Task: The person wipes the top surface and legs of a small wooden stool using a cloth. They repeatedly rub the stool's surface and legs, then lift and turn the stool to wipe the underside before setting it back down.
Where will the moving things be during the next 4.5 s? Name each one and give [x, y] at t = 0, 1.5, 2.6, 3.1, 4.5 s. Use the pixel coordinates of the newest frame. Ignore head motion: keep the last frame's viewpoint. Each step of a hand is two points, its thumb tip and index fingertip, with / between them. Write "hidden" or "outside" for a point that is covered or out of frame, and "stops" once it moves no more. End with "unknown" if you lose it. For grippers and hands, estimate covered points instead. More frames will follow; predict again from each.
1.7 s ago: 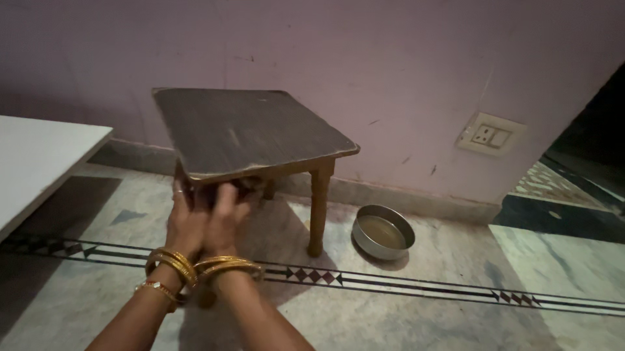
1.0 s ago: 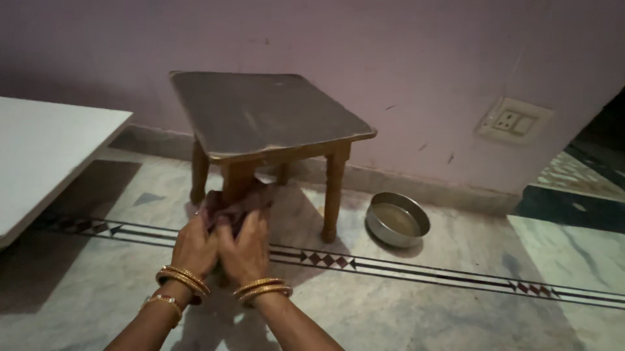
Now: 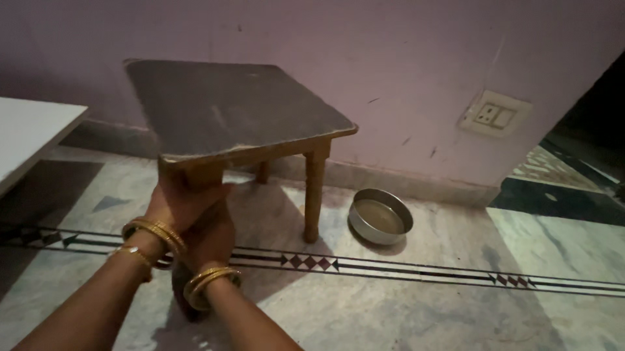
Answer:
small wooden stool with dark top: [232, 119] [166, 120] [157, 119] stops
purple and grey striped cloth: [190, 268] [218, 301] [212, 304] [217, 316] [214, 228]
left hand: [229, 190]/[204, 161] [238, 224]/[227, 216] [191, 274]/[198, 270] [199, 325]/[201, 301] [196, 230]/[204, 219]
right hand: [173, 215]/[202, 193] [208, 281]/[227, 253] [211, 256]/[226, 210] [236, 289]/[230, 273] [236, 213]/[226, 205]

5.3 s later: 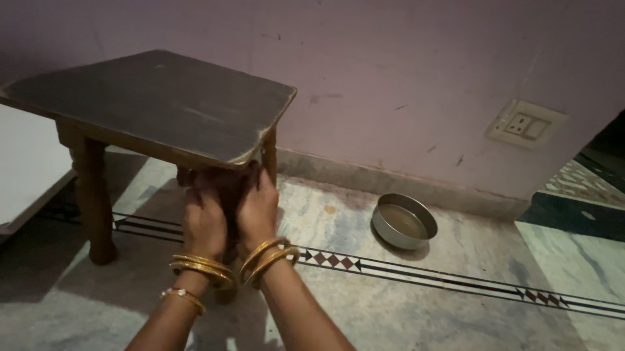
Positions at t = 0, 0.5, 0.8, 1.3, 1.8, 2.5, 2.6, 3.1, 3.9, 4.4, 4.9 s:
small wooden stool with dark top: [166, 115] [166, 115] [166, 115] [166, 115] [166, 115] [166, 115] [166, 115] [166, 115] [184, 124] [232, 119] [242, 119]
purple and grey striped cloth: [227, 190] [231, 287] [231, 286] [254, 286] [219, 275] [235, 278] [233, 274] [222, 239] [254, 255] [258, 248] [204, 213]
left hand: [203, 179]/[206, 184] [216, 267]/[221, 267] [219, 258]/[213, 278] [217, 238]/[208, 252] [220, 247]/[211, 254] [202, 227]/[203, 222] [193, 219]/[196, 213] [216, 215]/[210, 204] [107, 217]/[53, 194] [193, 215]/[186, 202] [201, 236]/[197, 222]
right hand: [250, 168]/[236, 168] [245, 256]/[233, 258] [241, 270]/[243, 271] [203, 254]/[215, 237] [184, 229]/[204, 223] [212, 215]/[225, 211] [223, 212]/[235, 209] [248, 164]/[229, 174] [245, 229]/[271, 190] [264, 208]/[289, 198] [255, 128]/[252, 161]

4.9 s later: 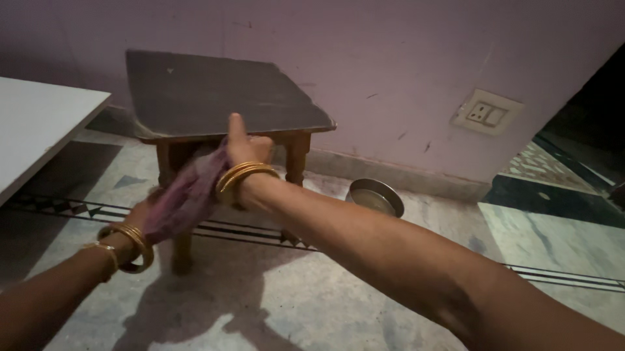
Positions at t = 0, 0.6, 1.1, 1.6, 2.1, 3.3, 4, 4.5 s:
purple and grey striped cloth: [187, 195] [242, 220] [230, 214] [221, 190] [234, 183] [212, 179] [218, 191] [220, 234]
left hand: [184, 220]/[179, 207] [200, 218]/[203, 198] [204, 210]/[205, 208] [203, 168]/[176, 132] [249, 163]/[220, 159] [236, 166]/[218, 171] [232, 178]/[211, 185] [237, 204]/[237, 190]
right hand: [233, 114]/[232, 146] [242, 172]/[243, 177] [257, 156]/[249, 147] [250, 166]/[257, 162] [255, 159]/[263, 151] [200, 153]/[193, 111] stops

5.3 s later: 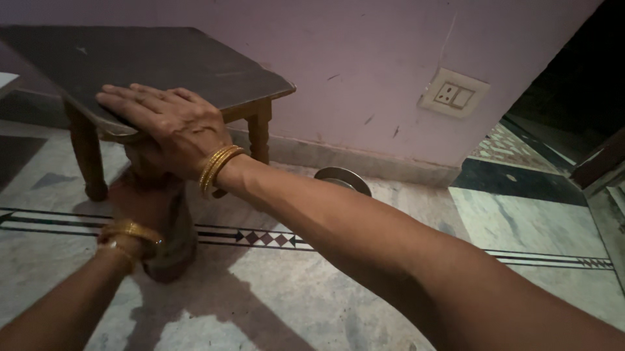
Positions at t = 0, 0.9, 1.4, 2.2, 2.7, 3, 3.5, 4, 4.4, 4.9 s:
small wooden stool with dark top: [145, 76] [156, 76] [152, 84] [141, 80] [136, 87] stops
purple and grey striped cloth: [172, 232] [188, 248] [178, 246] [159, 223] [151, 225] [156, 231] [182, 231] [150, 209] [198, 228] [171, 239]
left hand: [180, 177]/[163, 167] [196, 226]/[166, 225] [173, 166]/[150, 170] [104, 185]/[80, 172] [114, 187]/[57, 165] [123, 184]/[87, 149] [152, 232]/[162, 227] [55, 214]/[50, 214] [91, 208]/[96, 188] [163, 227]/[154, 213]
right hand: [126, 137]/[103, 93] [126, 139]/[109, 103] [125, 144]/[105, 100] [123, 143]/[101, 96] [161, 195]/[148, 166] [164, 218]/[154, 201] [171, 163]/[153, 136] [213, 131]/[199, 130] [178, 153]/[169, 147] [149, 172]/[141, 153]

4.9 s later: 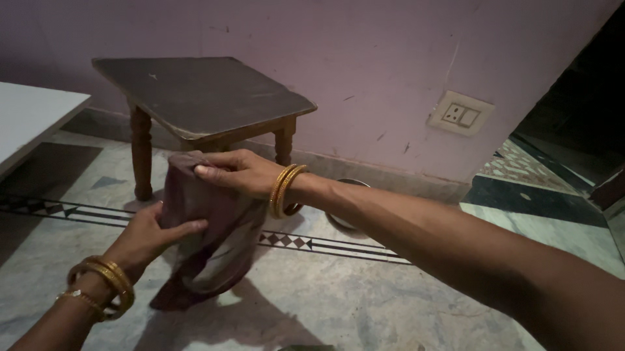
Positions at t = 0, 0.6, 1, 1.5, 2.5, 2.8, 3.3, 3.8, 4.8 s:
purple and grey striped cloth: [210, 234] [192, 227] [211, 244] [199, 246] [189, 235] [186, 236] [181, 222] [184, 232] [211, 209]
left hand: [203, 224]/[194, 213] [164, 189]/[162, 184] [138, 242]/[133, 231] [146, 189]/[167, 197] [160, 170]/[180, 173] [134, 165]/[151, 165] [89, 171]/[85, 186] [131, 186]/[124, 187] [139, 161]/[130, 164]
right hand: [200, 174]/[190, 160] [242, 203]/[244, 197] [234, 184]/[240, 191] [235, 182]/[239, 188] [234, 264]/[236, 244] [241, 223]/[247, 223] [269, 173]/[271, 174] [279, 169]/[280, 168] [283, 163]/[283, 159]

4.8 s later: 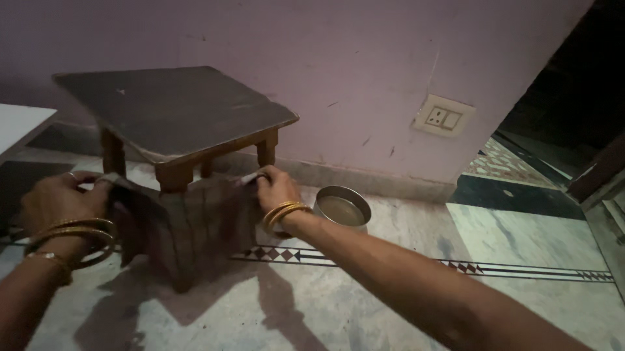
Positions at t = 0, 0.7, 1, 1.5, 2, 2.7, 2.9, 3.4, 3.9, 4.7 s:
purple and grey striped cloth: [186, 226] [170, 249] [194, 263] [182, 258] [191, 238] [175, 213] [162, 218] [169, 221] [169, 234] [172, 255]
left hand: [104, 180]/[95, 183] [106, 198]/[94, 227] [176, 190]/[178, 213] [194, 210]/[205, 200] [176, 227]/[195, 208] [143, 179]/[154, 184] [141, 182]/[151, 188] [169, 182]/[167, 198] [183, 205]/[175, 208] [169, 243]/[179, 225]
right hand: [260, 175]/[260, 171] [246, 186]/[251, 194] [200, 195]/[203, 210] [222, 218]/[219, 190] [241, 209]/[239, 193] [162, 191]/[175, 191] [154, 196]/[177, 183] [183, 203]/[183, 197] [178, 216]/[188, 199] [184, 230]/[202, 223]

